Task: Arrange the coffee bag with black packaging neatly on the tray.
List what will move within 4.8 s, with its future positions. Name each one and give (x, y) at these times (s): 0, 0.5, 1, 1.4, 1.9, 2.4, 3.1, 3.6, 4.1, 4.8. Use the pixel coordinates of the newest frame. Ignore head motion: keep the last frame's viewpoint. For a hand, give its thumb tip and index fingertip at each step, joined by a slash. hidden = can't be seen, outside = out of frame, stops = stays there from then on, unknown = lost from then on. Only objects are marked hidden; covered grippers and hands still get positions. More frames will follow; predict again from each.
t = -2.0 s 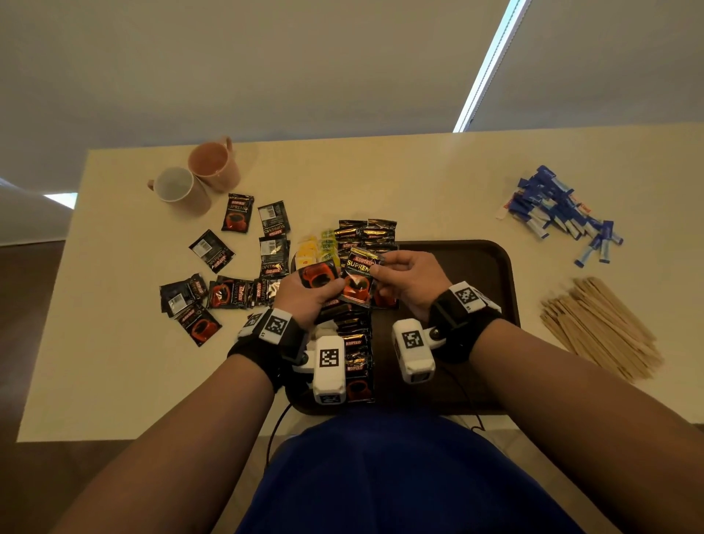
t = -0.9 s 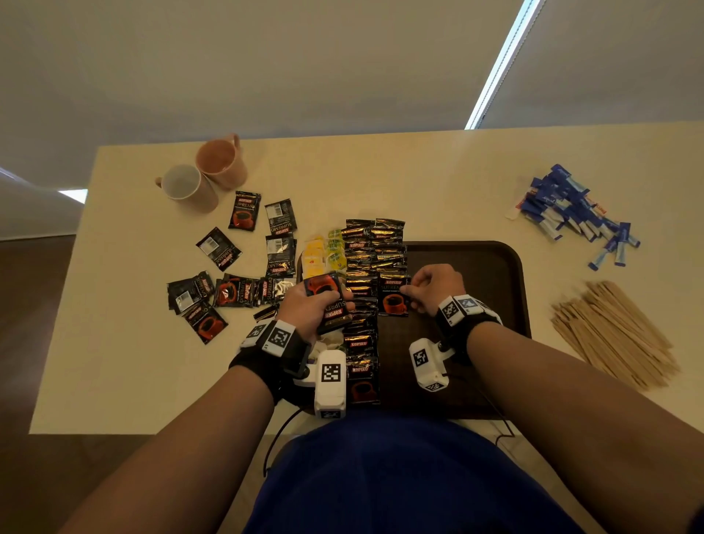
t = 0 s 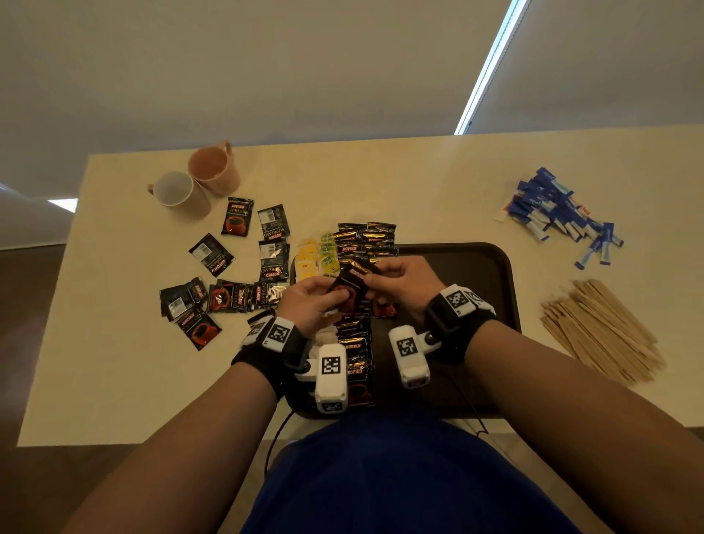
black coffee sachet: (352, 283) (390, 304) (386, 306) stops
bunch of black coffee sachets: (183, 298) (183, 298) (183, 298) (183, 298) (164, 299) (186, 303) (187, 282) (172, 280) (166, 279) (170, 290)
black coffee sachet: (198, 328) (198, 328) (198, 328) (198, 328) (198, 328) (209, 312) hidden hidden hidden hidden
left hand: (346, 295)/(341, 285) (334, 300)/(333, 293) (305, 315)/(305, 306) (285, 321)/(287, 313) (190, 313)/(157, 287) (213, 331)/(206, 279) (220, 294)/(211, 271) (218, 292)/(209, 278) (212, 279)/(209, 284) (201, 303)/(200, 298)
right hand: (364, 280)/(364, 276) (399, 304)/(401, 303) (392, 303)/(399, 306) (392, 301)/(404, 304) (255, 295)/(267, 295) (261, 291)/(261, 250) (237, 304)/(237, 264) (239, 294)/(246, 274) (249, 290)/(248, 281) (232, 325)/(247, 295)

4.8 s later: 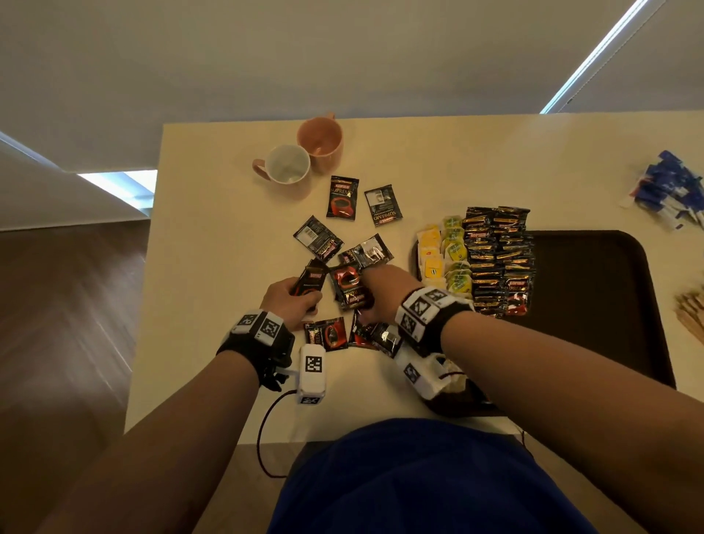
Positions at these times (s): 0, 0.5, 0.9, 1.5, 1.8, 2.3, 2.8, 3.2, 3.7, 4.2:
bunch of black coffee sachets: (310, 280) (319, 306) (317, 305) (302, 296) (292, 288) (284, 268) (323, 242) (335, 238) (343, 250) (356, 254)
bunch of black coffee sachets: (350, 286) (340, 278) (346, 283) (348, 286) (352, 287) (372, 257) (376, 255) (377, 253) hidden hidden
black coffee sachet: (383, 205) (383, 205) (383, 205) (377, 226) (371, 230) (396, 224) (401, 234) (402, 233) (398, 212) (370, 252)
left hand: (321, 293)/(317, 287) (334, 343)/(321, 310) (323, 327)/(313, 320) (308, 316)/(305, 313) (305, 308)/(301, 305) (306, 285)/(300, 278) (339, 251)/(338, 243) (360, 259)/(353, 244) (355, 263)/(345, 245) (360, 258)/(356, 235)
right hand: (359, 317)/(365, 284) (368, 329)/(351, 270) (363, 315)/(356, 265) (347, 293)/(363, 242) (355, 279)/(362, 253) (378, 248)/(390, 234) (381, 253)/(389, 236) (378, 250)/(392, 235) (413, 212)/(408, 204) (379, 261)/(386, 247)

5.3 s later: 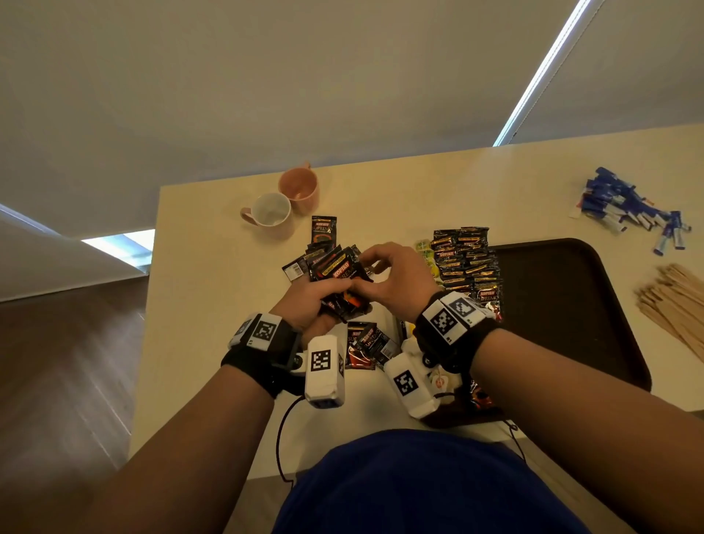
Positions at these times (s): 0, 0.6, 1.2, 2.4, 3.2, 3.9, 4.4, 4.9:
bunch of black coffee sachets: (338, 279) (341, 281) (335, 281) (333, 272) (340, 276) (403, 287) (423, 295) (425, 301)
black coffee sachet: hidden hidden hidden hidden hidden (431, 277) (506, 312) (493, 315)
left hand: (356, 281)/(355, 266) (336, 256)/(355, 255) (337, 261)/(351, 259) (349, 286)/(356, 277) (366, 283)/(367, 269) (417, 296)/(423, 279) (443, 302)/(442, 289) (443, 310)/(441, 295)
right hand: (349, 280)/(356, 257) (343, 299)/(337, 233) (336, 323)/(327, 238) (336, 325)/(324, 230) (343, 315)/(329, 236) (438, 279)/(436, 265) (512, 313)/(515, 306) (497, 314)/(504, 310)

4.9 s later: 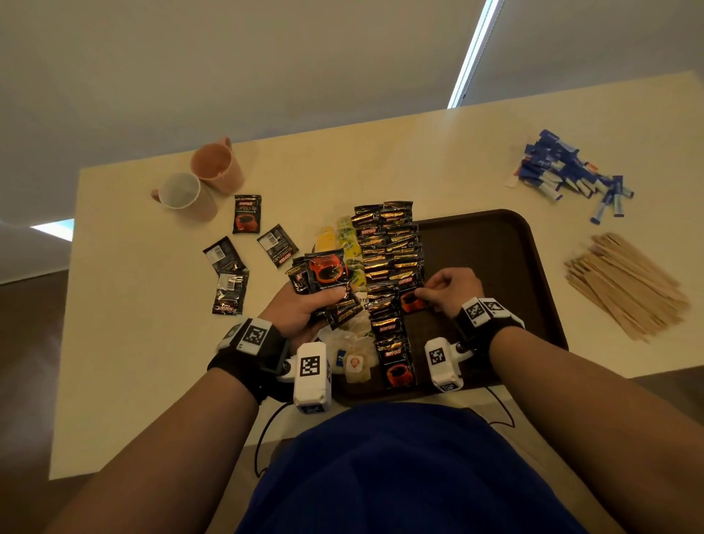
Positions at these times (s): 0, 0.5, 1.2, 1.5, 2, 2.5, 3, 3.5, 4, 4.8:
bunch of black coffee sachets: (324, 283) (329, 284) (333, 279) (340, 281) (348, 288) (336, 274) (337, 278) (337, 280) (338, 280) (347, 281)
black coffee sachet: hidden hidden (362, 269) (372, 270) (401, 246) (427, 277) (418, 302) (421, 296) (419, 298) (416, 306)
black coffee sachet: hidden hidden hidden hidden (369, 296) (355, 277) (355, 279) (355, 281) (355, 281) (368, 284)
left hand: (341, 292)/(344, 276) (349, 295)/(347, 275) (355, 308)/(354, 275) (362, 314)/(362, 285) (352, 320)/(355, 296) (346, 301)/(344, 279) (346, 304)/(341, 285) (347, 306)/(341, 286) (347, 305)/(342, 287) (356, 308)/(353, 287)
right hand: (417, 291)/(425, 288) (379, 274)/(382, 275) (368, 290)/(377, 282) (366, 275)/(369, 237) (413, 233)/(422, 226) (436, 281)/(437, 275) (424, 309)/(428, 300) (426, 302)/(432, 303) (429, 300)/(432, 299) (392, 259)/(398, 238)

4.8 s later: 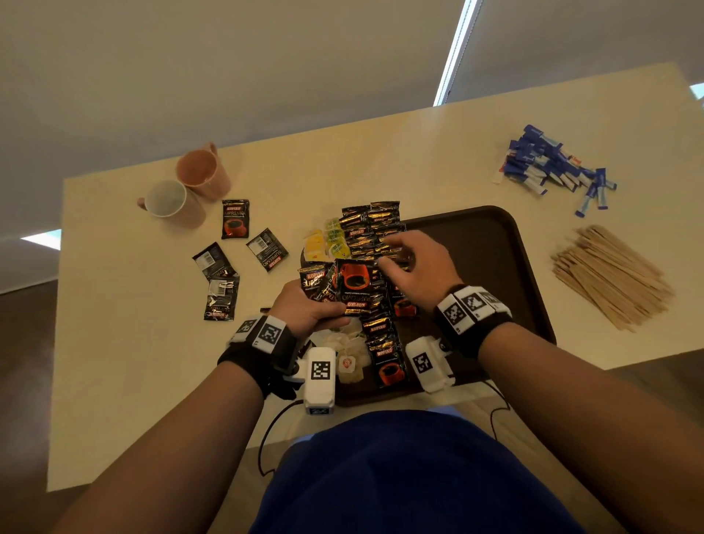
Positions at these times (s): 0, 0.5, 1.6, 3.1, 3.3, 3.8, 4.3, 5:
bunch of black coffee sachets: (336, 283) (320, 275) (324, 286) (343, 292) (344, 291) (333, 291) (338, 297) (345, 300)
black coffee sachet: (356, 285) (397, 280) (405, 306) hidden hidden hidden hidden hidden
black coffee sachet: hidden hidden hidden hidden hidden (414, 287) (416, 332) (409, 323)
left hand: (346, 309)/(342, 289) (339, 295)/(338, 283) (342, 307)/(343, 298) (367, 312)/(361, 298) (377, 314)/(371, 296) (342, 297)/(346, 283) (346, 302)/(349, 291) (356, 305)/(355, 293)
right hand: (380, 260)/(385, 239) (409, 273)/(404, 260) (421, 313)/(426, 316) (408, 272)/(410, 257) (364, 288)/(357, 269) (422, 282)/(419, 278) (425, 328)/(428, 324) (416, 315)/(424, 312)

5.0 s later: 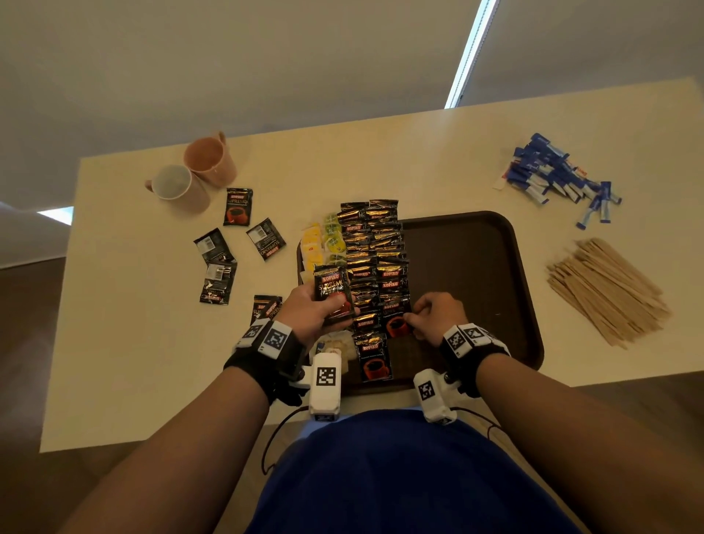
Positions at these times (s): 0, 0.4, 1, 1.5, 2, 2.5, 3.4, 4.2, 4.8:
black coffee sachet: hidden (348, 295) (406, 296) (403, 328) (400, 320) (395, 319) hidden hidden hidden
black coffee sachet: hidden hidden hidden hidden (333, 304) (335, 305) (407, 334) (397, 329) (396, 330)
left hand: (343, 298)/(343, 286) (355, 304)/(349, 286) (332, 291)/(339, 285) (337, 301)/(341, 294) (336, 303)/(340, 295) (339, 308)/(341, 298) (339, 299)/(339, 293) (330, 303)/(334, 296) (330, 305)/(333, 298)
right hand: (405, 313)/(413, 311) (378, 278)/(383, 275) (411, 289)/(415, 283) (411, 322)/(413, 317) (407, 316)/(411, 312) (402, 316)/(409, 309) (421, 331)/(421, 329) (408, 330)/(413, 326) (395, 341)/(410, 348)

